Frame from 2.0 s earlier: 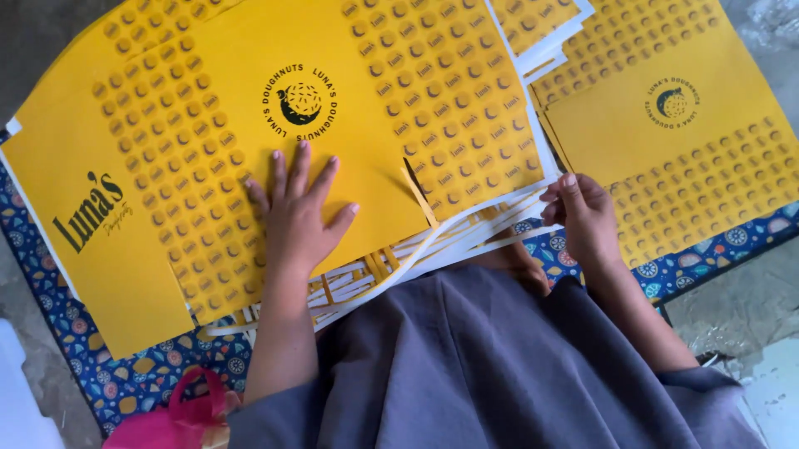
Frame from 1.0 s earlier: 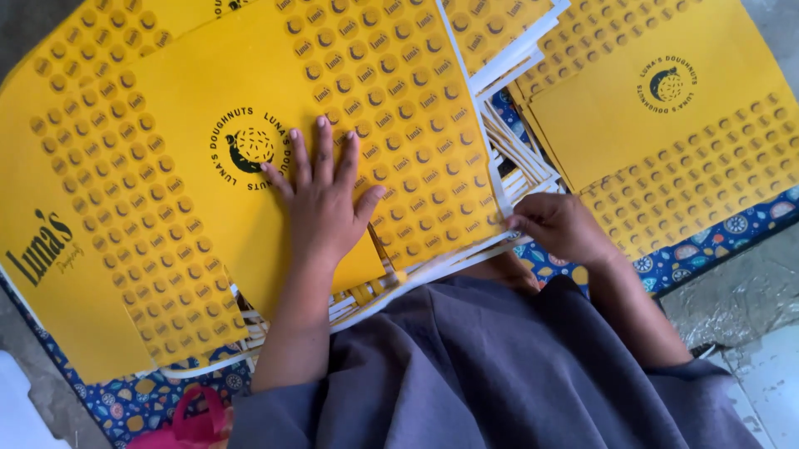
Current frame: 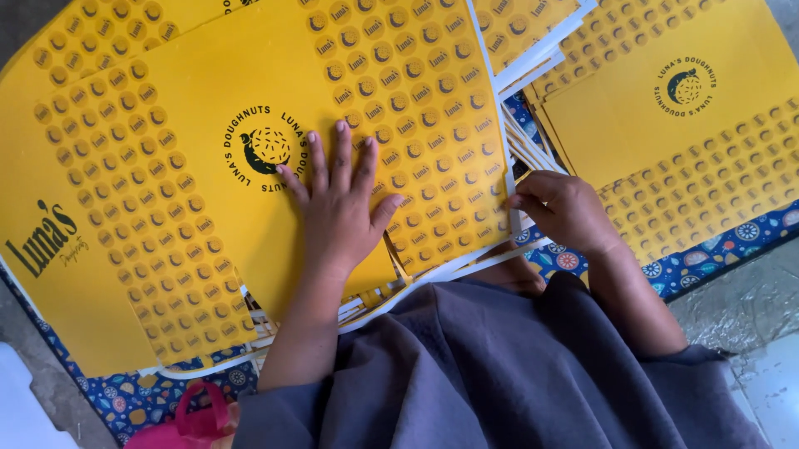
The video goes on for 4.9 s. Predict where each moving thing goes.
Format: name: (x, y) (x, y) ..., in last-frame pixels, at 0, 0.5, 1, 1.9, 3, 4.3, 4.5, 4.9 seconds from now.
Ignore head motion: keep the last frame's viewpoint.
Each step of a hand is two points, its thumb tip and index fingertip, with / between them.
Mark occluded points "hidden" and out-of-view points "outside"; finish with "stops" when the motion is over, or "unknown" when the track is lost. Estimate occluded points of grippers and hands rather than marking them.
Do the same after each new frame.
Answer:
yellow printed doughnut box sheet: (265, 150) (260, 146) (275, 161) (268, 156) (266, 182) (280, 159) (267, 170) (277, 106)
white paper trim strip: (506, 244) (540, 218) (529, 211) (515, 92) (518, 30) hidden hidden hidden
left hand: (402, 195)/(372, 142) (401, 200)/(371, 144) (411, 224)/(385, 167) (412, 222)/(386, 167) (413, 228)/(389, 172) (408, 199)/(374, 154) (392, 248)/(359, 203) (421, 186)/(383, 138)
right hand: (516, 198)/(517, 199) (517, 155)/(516, 148) (508, 132)/(507, 133) (494, 7)/outside outside (537, 128)/(534, 118) (524, 124)/(516, 117) (575, 105)/(528, 116)

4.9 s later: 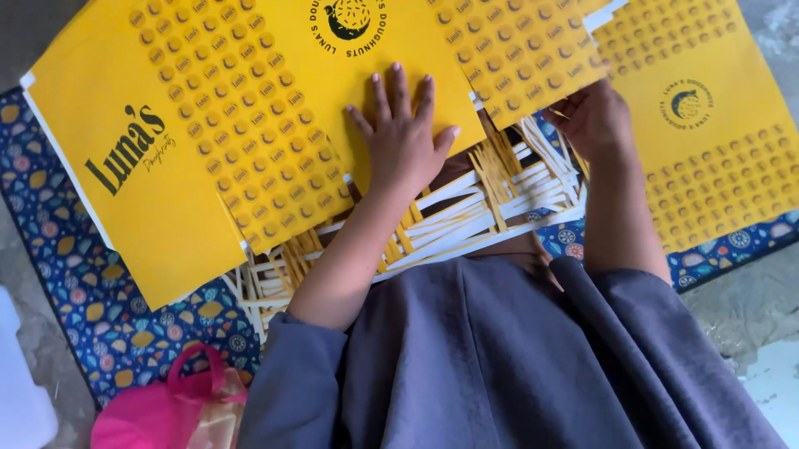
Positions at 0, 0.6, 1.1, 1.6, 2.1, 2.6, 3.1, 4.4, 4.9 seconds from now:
yellow printed doughnut box sheet: (350, 17) (446, 11) (639, 42) (794, 96) (792, 109) (775, 102) (505, 208) stops
yellow printed doughnut box sheet: outside outside outside outside outside outside outside outside (312, 66)
left hand: (457, 126)/(429, 77) (491, 126)/(493, 72) (574, 179)/(590, 129) (596, 185)/(634, 155) (592, 190)/(619, 167) (583, 203)/(610, 180) (559, 214)/(587, 182) (252, 271)/(204, 232) (214, 279)/(205, 258)
right hand: (602, 69)/(557, 81) (645, 121)/(633, 115) (703, 184)/(699, 177) (694, 250)/(690, 248) (682, 247)/(685, 252) (679, 240)/(693, 250) (666, 230)/(694, 228) (354, 214)/(331, 177) (347, 197)/(337, 195)

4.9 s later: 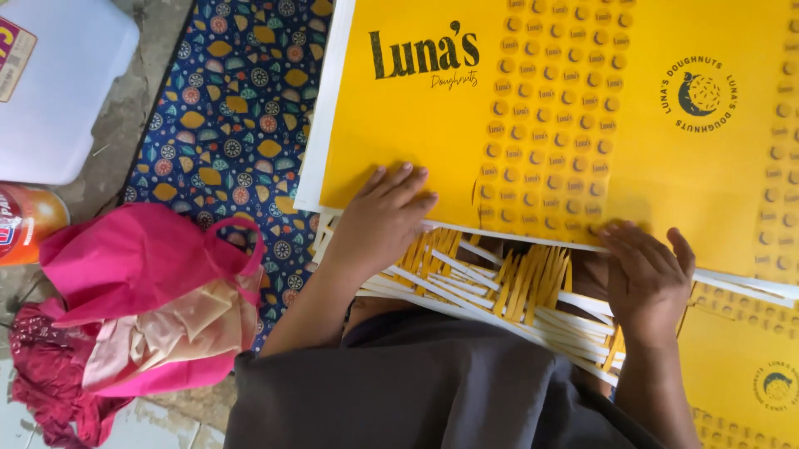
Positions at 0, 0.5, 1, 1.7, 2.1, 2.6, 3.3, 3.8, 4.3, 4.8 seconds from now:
yellow printed doughnut box sheet: (697, 96) (713, 38) (683, 57) (589, 73) (615, 110) (652, 128) (660, 153) (644, 147) (605, 137) (613, 142)
white paper trim strip: hidden hidden hidden hidden hidden hidden (550, 255) (533, 252) (528, 260) (528, 254)
left hand: (430, 222)/(430, 192) (357, 205)/(378, 193) (501, 245)/(509, 209) (516, 320)/(521, 264) (474, 253)/(482, 226) (501, 271)/(498, 251) (489, 252)/(489, 255) (514, 262)/(510, 269) (534, 265)/(531, 279) (532, 268)/(528, 277)
right hand: (611, 242)/(606, 233) (691, 205)/(682, 198) (543, 224)/(562, 177) (576, 215)/(582, 177) (552, 249)/(563, 208) (560, 246)/(574, 200) (556, 231)/(564, 191) (544, 225)/(551, 188) (584, 222)/(583, 193) (586, 212)/(593, 182)

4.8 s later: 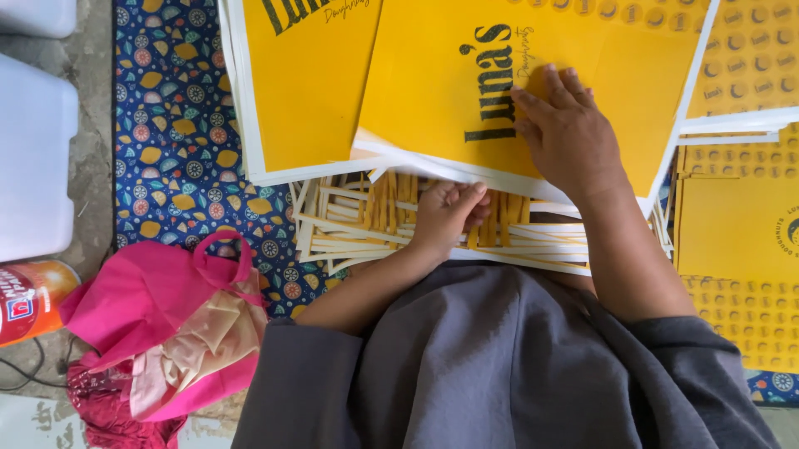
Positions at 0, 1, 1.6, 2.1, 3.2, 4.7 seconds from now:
yellow printed doughnut box sheet: (543, 50) (527, 65) (548, 54) (553, 43) (573, 5) (605, 28)
white paper trim strip: (474, 178) (441, 172) (433, 165) (428, 162) (412, 150) (371, 112)
left hand: (480, 191)/(482, 202) (499, 203)/(499, 214) (480, 203)/(479, 209) (481, 204)/(479, 211) (479, 186)/(476, 199) (421, 201)/(420, 215)
right hand: (519, 121)/(519, 88) (523, 111)/(523, 72) (524, 110)/(524, 74) (527, 110)/(526, 74) (512, 116)/(520, 62) (491, 199)/(487, 199)

